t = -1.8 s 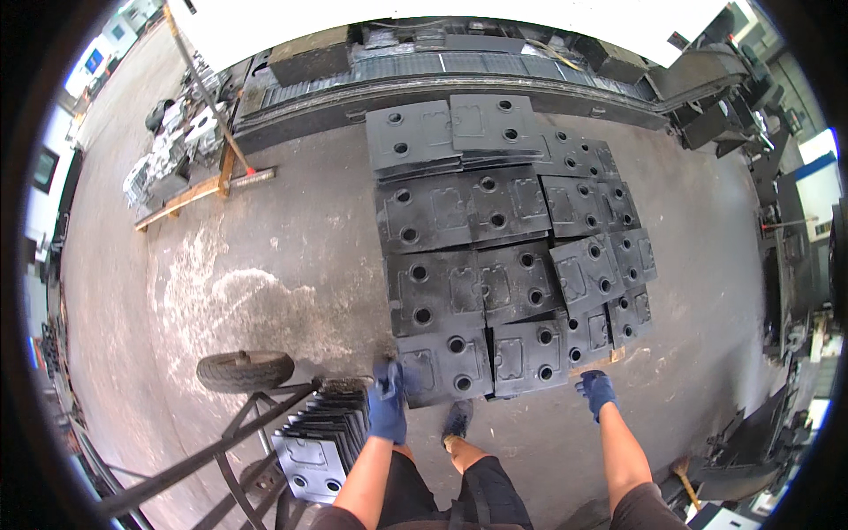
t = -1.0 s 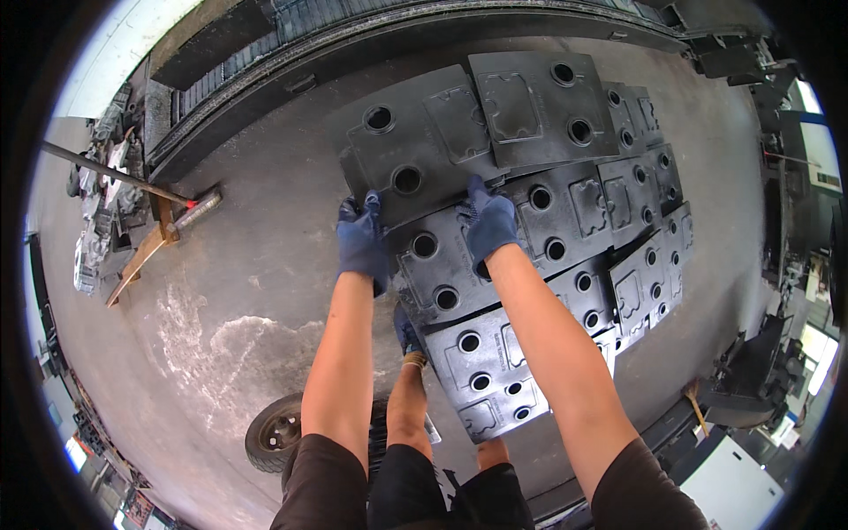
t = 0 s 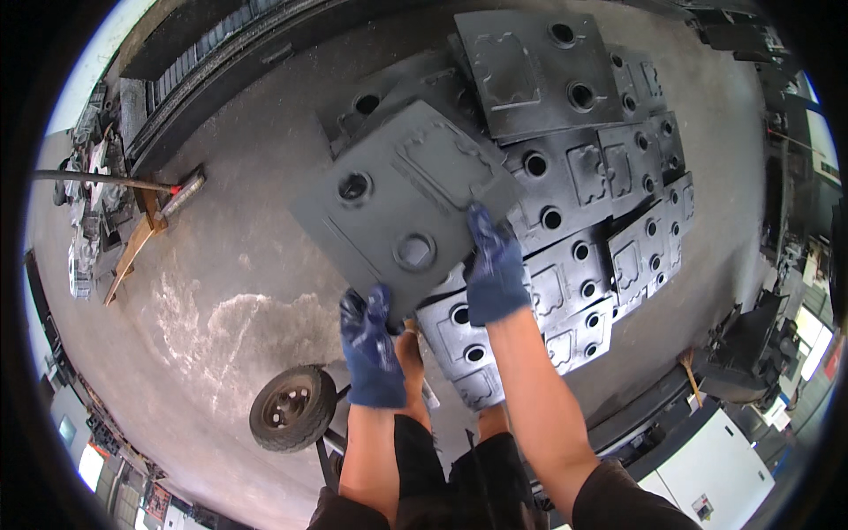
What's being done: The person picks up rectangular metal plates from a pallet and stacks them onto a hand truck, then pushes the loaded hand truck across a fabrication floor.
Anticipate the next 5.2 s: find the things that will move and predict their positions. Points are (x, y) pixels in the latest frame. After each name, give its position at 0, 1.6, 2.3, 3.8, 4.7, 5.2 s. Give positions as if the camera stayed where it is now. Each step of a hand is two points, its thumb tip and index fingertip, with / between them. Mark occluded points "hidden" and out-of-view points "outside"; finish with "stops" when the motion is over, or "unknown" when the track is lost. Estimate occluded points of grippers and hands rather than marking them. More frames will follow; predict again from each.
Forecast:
dark metal plate with two holes: (404, 205) (439, 318) hidden hidden hidden hidden
dark metal plate with two holes: (537, 73) (502, 221) (469, 325) (458, 447) (407, 491) (407, 491)
left hand: (379, 288)/(377, 281) (354, 281)/(371, 254) (417, 326)/(402, 314) (443, 451)/(433, 441) (461, 493)/(464, 486) (500, 516)/(502, 510)
right hand: (484, 214)/(483, 201) (531, 298)/(529, 273) (513, 298)/(526, 283) (473, 420)/(469, 400) (437, 433)/(433, 419) outside

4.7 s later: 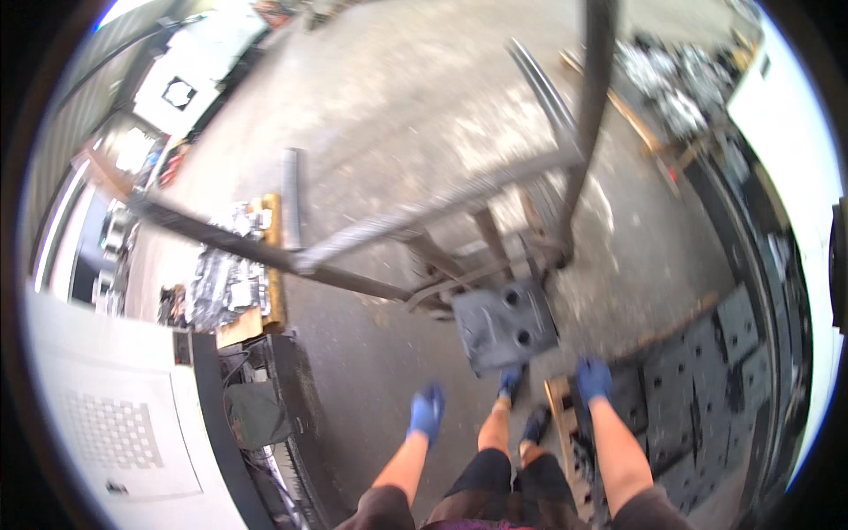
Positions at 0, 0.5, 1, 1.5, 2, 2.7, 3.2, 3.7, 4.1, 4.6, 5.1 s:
two-wheeled steel hand truck: (464, 252) (464, 252) (330, 286) (180, 175) (237, 83) (384, 86) (404, 32) outside outside (439, 37) (415, 38)
dark metal plate with two holes: (505, 326) (505, 326) hidden hidden hidden hidden (436, 108) (413, 30) outside outside (421, 32)
left hand: (438, 391)/(440, 394) (348, 435)/(351, 436) (264, 320)/(271, 330) (281, 297)/(286, 300) (340, 129)/(340, 134) outside unknown
right hand: (583, 366)/(588, 363) (501, 313)/(508, 294) (184, 181)/(184, 108) (127, 170)/(123, 116) unknown

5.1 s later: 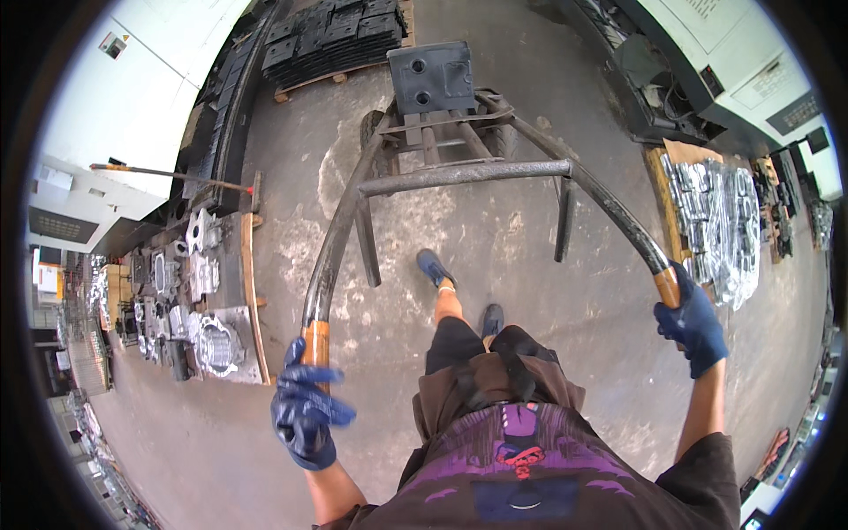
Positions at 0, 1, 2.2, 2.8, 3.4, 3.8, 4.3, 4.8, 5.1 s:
two-wheeled steel hand truck: (448, 148) (468, 477) outside outside outside outside outside outside (417, 526)
dark metal plate with two holes: (432, 78) (458, 465) outside outside outside outside outside outside outside
left hand: (307, 405)/(323, 399) (383, 525)/(361, 507) outside outside outside outside/(248, 525) (240, 508)/(238, 500) (243, 482)/(246, 478) (260, 465)/(264, 455)
right hand: (664, 306)/(663, 267) (591, 497)/(603, 478) outside outside outside outside outside outside outside

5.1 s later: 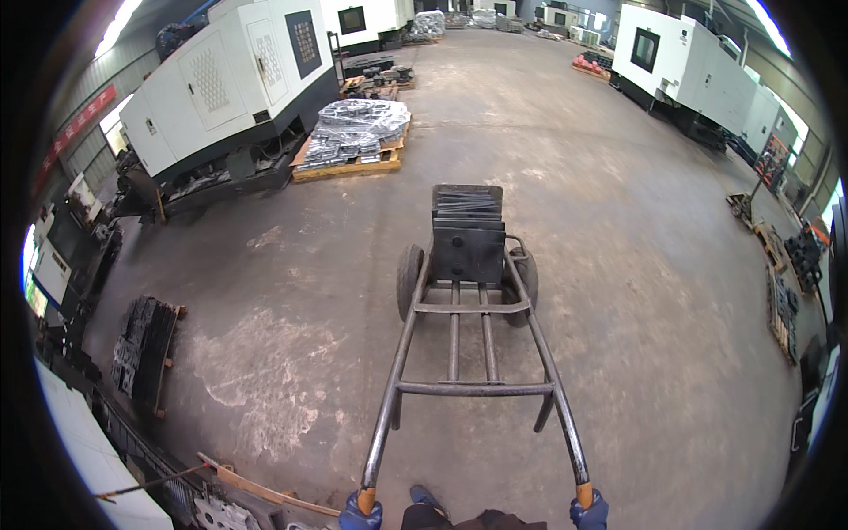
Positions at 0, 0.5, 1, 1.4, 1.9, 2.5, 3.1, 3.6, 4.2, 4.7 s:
two-wheeled steel hand truck: (470, 329) (464, 253) (465, 183) (472, 148) (477, 110) (484, 86) (485, 74) (485, 61) (481, 51) (475, 48)
dark metal plate with two holes: (468, 254) (462, 194) (467, 142) (471, 117) (477, 86) (484, 69) (482, 60) (482, 50) (478, 42) (472, 40)
left hand: (380, 515)/(366, 503) (378, 402)/(362, 393) (383, 283)/(370, 279) (410, 211)/(399, 210) (431, 150)/(422, 152) (445, 116)/(440, 117) (459, 92)/(455, 93) (466, 77)/(461, 78) (470, 66)/(466, 68) (465, 61)/(462, 63)
right hand: (576, 503)/(584, 488) (574, 424)/(578, 418) (553, 320)/(557, 316) (547, 241)/(550, 239) (535, 166)/(537, 166) (529, 126)/(533, 129) (525, 100)/(526, 101) (521, 82)/(522, 83) (515, 63)/(517, 64) (506, 59)/(507, 59)

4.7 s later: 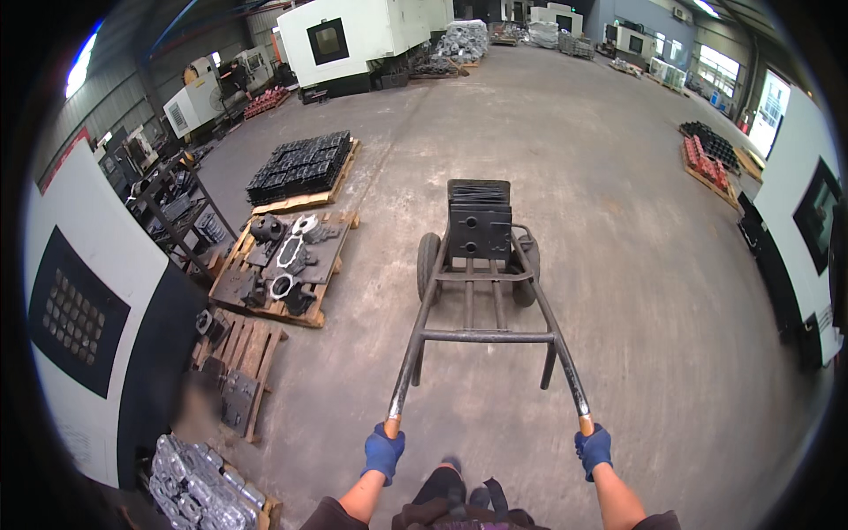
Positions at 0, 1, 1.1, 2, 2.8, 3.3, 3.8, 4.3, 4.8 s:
two-wheeled steel hand truck: (482, 291) (478, 145) (476, 135) (470, 95) (451, 77) (436, 67) (414, 63) (393, 62) (370, 69)
dark metal plate with two holes: (480, 233) (473, 117) (472, 109) (462, 79) (441, 66) (425, 59) (402, 57) (381, 58) (358, 65)
left hand: (399, 432)/(389, 431) (439, 215)/(432, 220) (438, 199)/(430, 201) (463, 125)/(460, 128) (464, 92)/(462, 96) (455, 80)/(453, 83) (436, 72)/(435, 74) (419, 67)/(419, 69) (400, 70)/(401, 72)
right hand: (579, 436)/(583, 434) (552, 210)/(555, 209) (546, 194)/(549, 194) (531, 122)/(533, 124) (509, 91)/(511, 91) (484, 73)/(485, 75) (457, 64)/(458, 64) (431, 60)/(432, 61) (409, 63)/(410, 64)

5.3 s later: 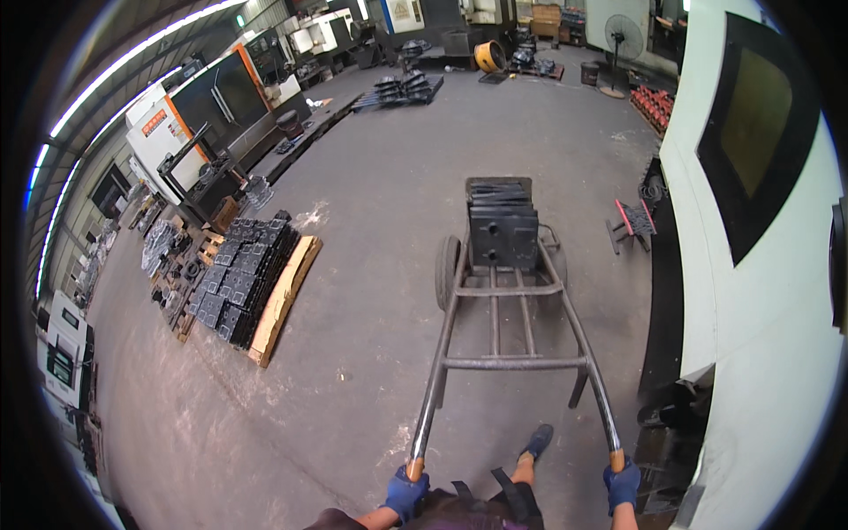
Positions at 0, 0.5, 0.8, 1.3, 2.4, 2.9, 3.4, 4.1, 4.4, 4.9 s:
two-wheeled steel hand truck: (509, 309) (522, 219) (523, 181) (506, 140) (451, 109) (418, 100) (383, 106) (335, 103) (317, 92) (293, 71)
dark metal plate with two holes: (505, 242) (503, 169) (499, 143) (481, 114) (421, 98) (390, 92) (358, 99) (319, 97) (306, 89) (290, 70)
left hand: (426, 474)/(420, 469) (501, 373)/(491, 382) (542, 304)/(531, 316) (551, 219)/(544, 232) (518, 137)/(517, 147) (484, 117)/(485, 127) (447, 115)/(447, 122) (366, 120)/(359, 129) (327, 101)/(322, 101) (280, 70)/(282, 77)
right hand: (613, 466)/(616, 466) (657, 317)/(660, 323) (650, 227)/(655, 241) (619, 164)/(622, 164) (531, 92)/(534, 95) (489, 81)/(490, 82) (457, 86)/(458, 86) (402, 85)/(393, 85) (375, 76)/(367, 77) (325, 47)/(329, 51)

